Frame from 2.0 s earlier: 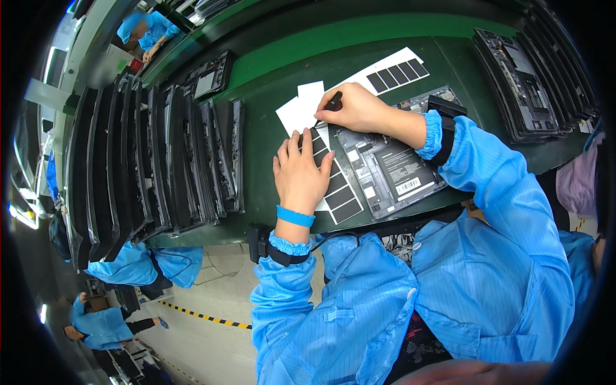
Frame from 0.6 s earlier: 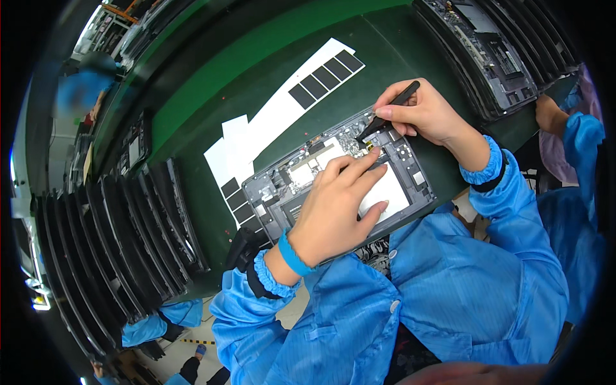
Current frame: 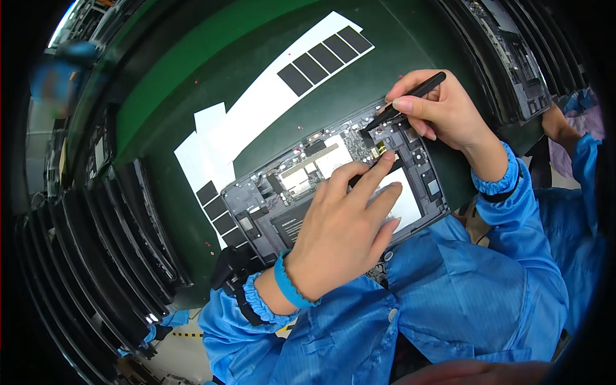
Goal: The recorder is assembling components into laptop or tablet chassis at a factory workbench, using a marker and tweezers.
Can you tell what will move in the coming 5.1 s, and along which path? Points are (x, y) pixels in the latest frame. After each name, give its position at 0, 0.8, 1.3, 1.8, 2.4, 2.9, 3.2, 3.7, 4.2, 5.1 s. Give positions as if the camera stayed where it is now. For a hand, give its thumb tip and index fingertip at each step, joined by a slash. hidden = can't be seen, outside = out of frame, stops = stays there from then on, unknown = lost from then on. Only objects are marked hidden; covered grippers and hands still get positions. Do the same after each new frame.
black tweezers: (404, 100) hidden hidden hidden hidden hidden hidden (471, 122) (329, 37) (319, 41)
open tablet chassis with battery: (335, 185) (335, 185) (251, 45) (204, 21) (145, 76) stops
open tablet chassis with battery: (505, 56) (505, 56) (505, 56) (505, 56) (498, 40) (524, 43) (390, 192) (347, 189) stops
left hand: (388, 222)/(396, 189) (275, 271)/(238, 238) (255, 242)/(223, 219) (269, 245)/(245, 228) (511, 84)/(469, 48) (489, 22)/outside (224, 246)/(207, 154) (268, 162)/(241, 136) (338, 111)/(298, 79) (334, 111)/(297, 80)
right hand: (395, 101)/(390, 101) (439, 148)/(433, 123) outside outside (526, 89)/(537, 92) (563, 119)/(557, 101) (506, 102)/(492, 74) (457, 134)/(455, 114) (308, 35)/(318, 46) (306, 39)/(307, 41)

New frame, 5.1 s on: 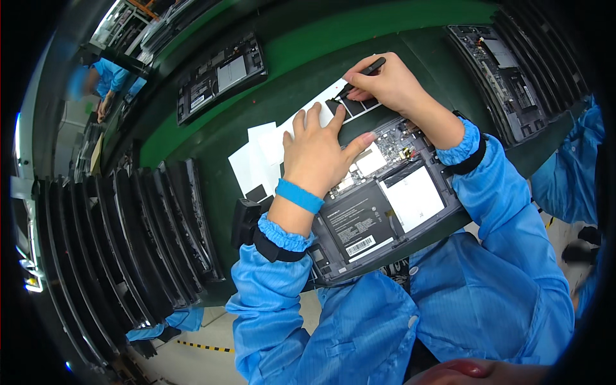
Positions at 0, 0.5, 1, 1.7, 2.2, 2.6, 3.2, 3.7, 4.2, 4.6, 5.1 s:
black tweezers: (358, 79) (416, 95) (406, 124) (403, 132) (402, 132) (402, 133) (411, 106) (266, 173) (267, 174) (273, 160) (363, 155)
small black sticker: (334, 106) (345, 127) (357, 152) (359, 152) (359, 150) (358, 149) hidden hidden hidden hidden hidden
small black sticker: hidden hidden hidden hidden hidden hidden hidden (261, 200) (261, 198) (249, 190) (332, 187)
left hand: (369, 137)/(339, 110) (332, 124)/(325, 135) (349, 155)/(347, 164) (353, 152)/(343, 163) (354, 151)/(342, 163) (356, 151)/(341, 169) (272, 230)/(254, 210) (283, 214)/(252, 196) (284, 212)/(253, 194) (283, 214)/(251, 194) (360, 242)/(353, 209)
right hand: (348, 77)/(349, 78) (401, 91)/(396, 94) (395, 121)/(387, 121) (389, 130)/(385, 130) (387, 131)/(384, 131) (388, 135)/(385, 131) (406, 96)/(395, 103) (257, 178)/(261, 170) (260, 178)/(267, 170) (260, 165)/(259, 163) (352, 158)/(346, 156)

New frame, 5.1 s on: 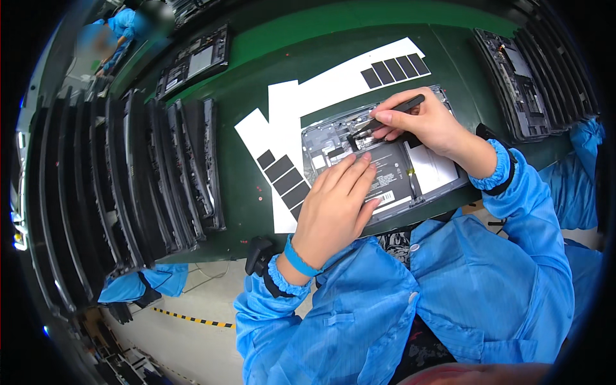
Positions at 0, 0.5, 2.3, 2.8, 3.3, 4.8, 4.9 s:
black tweezers: (389, 115) (386, 109) (422, 75) (453, 93) (446, 98) hidden hidden
open tablet chassis with battery: (385, 159) (385, 159) (385, 159) (385, 159) (385, 159) (383, 53) (326, 3)
small black sticker: hidden hidden hidden (422, 107) (414, 116) hidden hidden
left hand: (372, 201)/(372, 165) (379, 200)/(374, 161) (316, 166)/(291, 142) (434, 179)/(437, 145) (431, 186)/(437, 162) (312, 201)/(279, 158) (321, 198)/(296, 167)
right hand: (379, 115)/(370, 115) (380, 107)/(372, 107) (399, 78)/(388, 76) (446, 89)/(436, 90) (442, 90)/(436, 93) (452, 47)/(451, 24) outside

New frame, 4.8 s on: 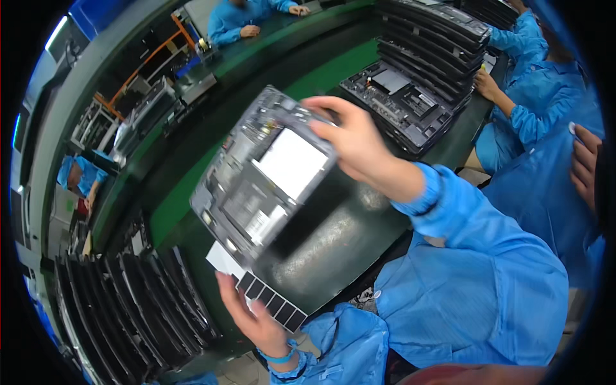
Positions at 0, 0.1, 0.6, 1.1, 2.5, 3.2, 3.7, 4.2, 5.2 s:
black tweezers: hidden hidden hidden hidden hidden (291, 149) (288, 154) (314, 141) (332, 171)
open tablet chassis with battery: (264, 173) (223, 139) (211, 148) (184, 181) stops
open tablet chassis with battery: (397, 101) (397, 101) (397, 101) (398, 100) (327, 227) (337, 236) stops
small black sticker: hidden hidden hidden hidden hidden (281, 181) (279, 180) (289, 188) (313, 207)
left hand: (265, 296)/(233, 275) (284, 289)/(256, 274) (288, 289)/(259, 275) (281, 302)/(265, 288) (283, 236)/(281, 228) (301, 192)/(281, 181) (299, 191)/(280, 181) (274, 192)/(265, 191) (307, 211)/(307, 219)
right hand: (314, 129)/(307, 109) (264, 103)/(261, 92) (253, 143)/(250, 131) (404, 143)/(406, 127) (368, 178)/(359, 165) (278, 146)/(286, 155) (278, 155)/(284, 157) (302, 145)/(303, 145) (324, 173)/(323, 175)

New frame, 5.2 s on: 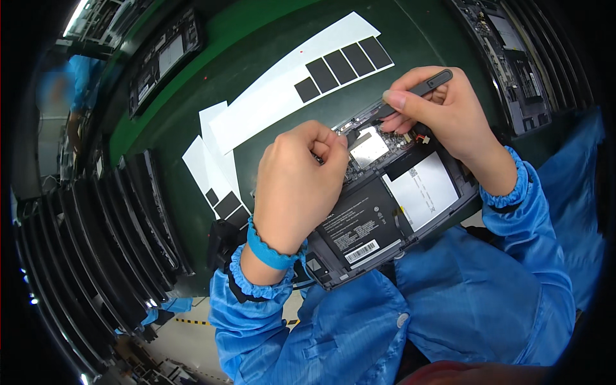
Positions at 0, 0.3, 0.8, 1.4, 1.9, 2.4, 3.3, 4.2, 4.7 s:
black tweezers: (404, 98) (404, 102) (403, 106) (418, 77) (215, 159) (218, 161) (353, 147) (353, 137) (222, 158)
small black sticker: hidden hidden hidden hidden (219, 186) (221, 187) (319, 181) (314, 168) hidden
left hand: (339, 143)/(335, 153) (342, 138)/(329, 152) (343, 136)/(326, 151) (308, 169)/(297, 167) (249, 200)/(213, 184) (249, 199)/(214, 184) (349, 241)/(340, 213) (371, 229)/(338, 190) (236, 204)/(202, 183)
right hand: (390, 97)/(384, 96) (386, 105)/(381, 101) (384, 111)/(380, 105) (412, 64)/(399, 68) (207, 168)/(215, 159) (213, 171)/(217, 164) (340, 151)/(334, 150) (339, 145)/(331, 139) (212, 174)/(223, 161)

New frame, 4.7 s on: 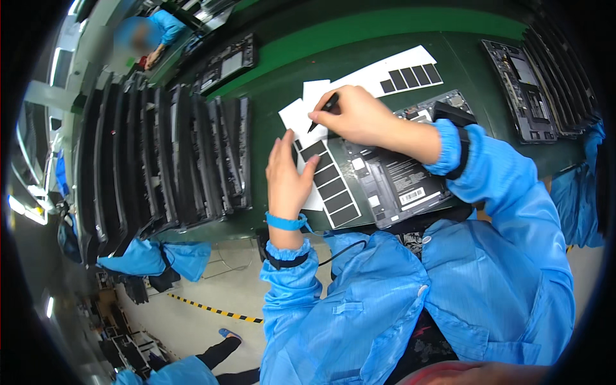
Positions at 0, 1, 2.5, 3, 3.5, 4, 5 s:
black tweezers: (323, 111) (475, 89) (465, 100) (464, 98) (470, 87) hidden hidden
open tablet chassis with battery: (412, 162) (412, 162) (412, 162) (412, 162) (412, 162) (415, 130) (325, 20)
small black sticker: (297, 145) (442, 101) (442, 120) (443, 115) hidden hidden hidden
left hand: (313, 157)/(290, 133) (443, 161)/(440, 127) (457, 180)/(460, 161) (459, 176)/(462, 151) (447, 179)/(451, 136) (361, 208)/(350, 168) (341, 184)/(330, 166)
right hand: (315, 118)/(320, 115) (466, 79)/(464, 79) (464, 93)/(464, 96) (463, 91)/(464, 95) (469, 80)/(459, 74) (486, 128)/(487, 102) (509, 129)/(525, 109)

